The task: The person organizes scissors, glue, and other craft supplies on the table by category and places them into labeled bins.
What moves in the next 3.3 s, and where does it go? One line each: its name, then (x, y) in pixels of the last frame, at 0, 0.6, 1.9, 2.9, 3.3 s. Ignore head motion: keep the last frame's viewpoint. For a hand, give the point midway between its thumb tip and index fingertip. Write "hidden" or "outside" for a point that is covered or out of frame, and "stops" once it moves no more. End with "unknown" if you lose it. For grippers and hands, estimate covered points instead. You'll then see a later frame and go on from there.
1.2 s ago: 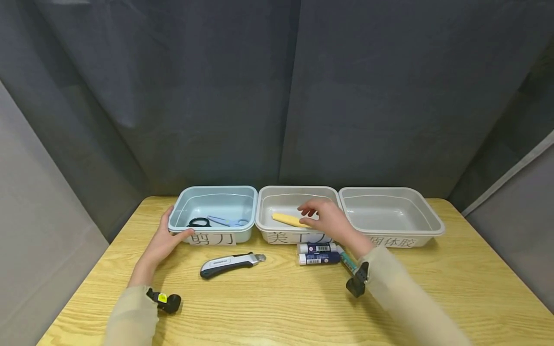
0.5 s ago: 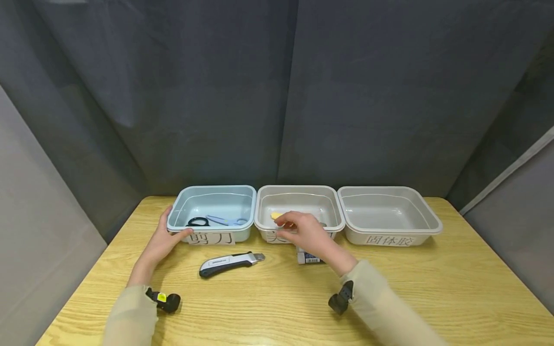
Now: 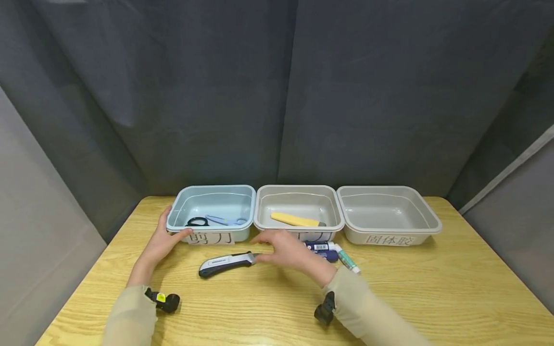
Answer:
black and white utility knife: (230, 263) (230, 263) (234, 264) (246, 256) (256, 248)
right hand: (261, 249) (251, 260) (253, 261) (266, 252) (274, 244)

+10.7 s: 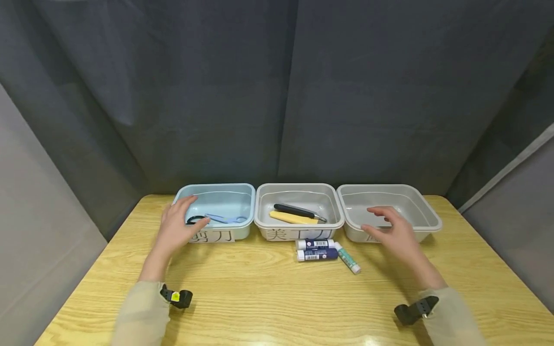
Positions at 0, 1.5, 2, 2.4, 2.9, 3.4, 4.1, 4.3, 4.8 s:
dark blue glue stick: (318, 255) (318, 255) (318, 255) (318, 255) (318, 256) (320, 256) (341, 243) (347, 240) (358, 224)
left hand: (214, 207) (289, 233) (313, 250) (318, 252) (319, 255) (319, 253) (339, 241) (344, 237) (356, 225)
right hand: (371, 217) (422, 217) (431, 218) stops

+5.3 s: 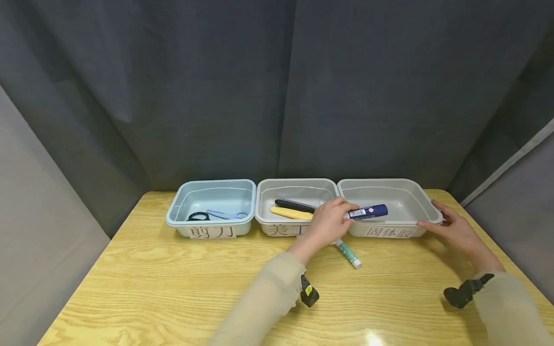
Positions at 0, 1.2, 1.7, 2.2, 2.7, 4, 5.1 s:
dark blue glue stick: (366, 212) (387, 209) (382, 212) (377, 208) (372, 204) stops
left hand: (363, 213) (383, 209) (379, 210) (379, 213) (378, 212) (371, 240) (364, 263)

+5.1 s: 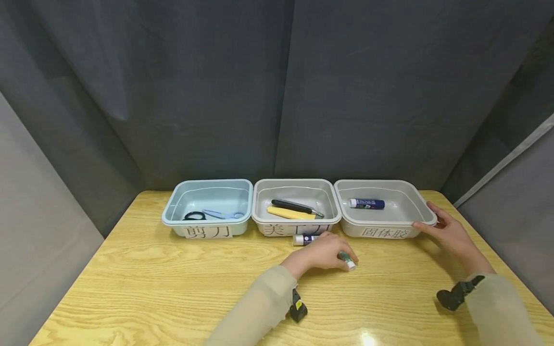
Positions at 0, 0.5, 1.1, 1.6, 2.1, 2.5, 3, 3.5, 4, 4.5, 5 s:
green glue stick: (345, 258) (346, 256) (354, 253) (355, 251) (357, 250) (362, 241) (364, 227) (363, 219) (369, 214) (371, 213) (366, 215)
left hand: (360, 263) (364, 261) (374, 257) (374, 253) (377, 251) (380, 244) (380, 228) (378, 218) (383, 214) stops

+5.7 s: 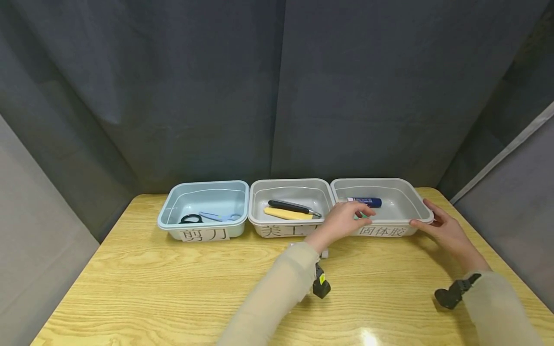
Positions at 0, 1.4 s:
left hand: (379, 216) (347, 257)

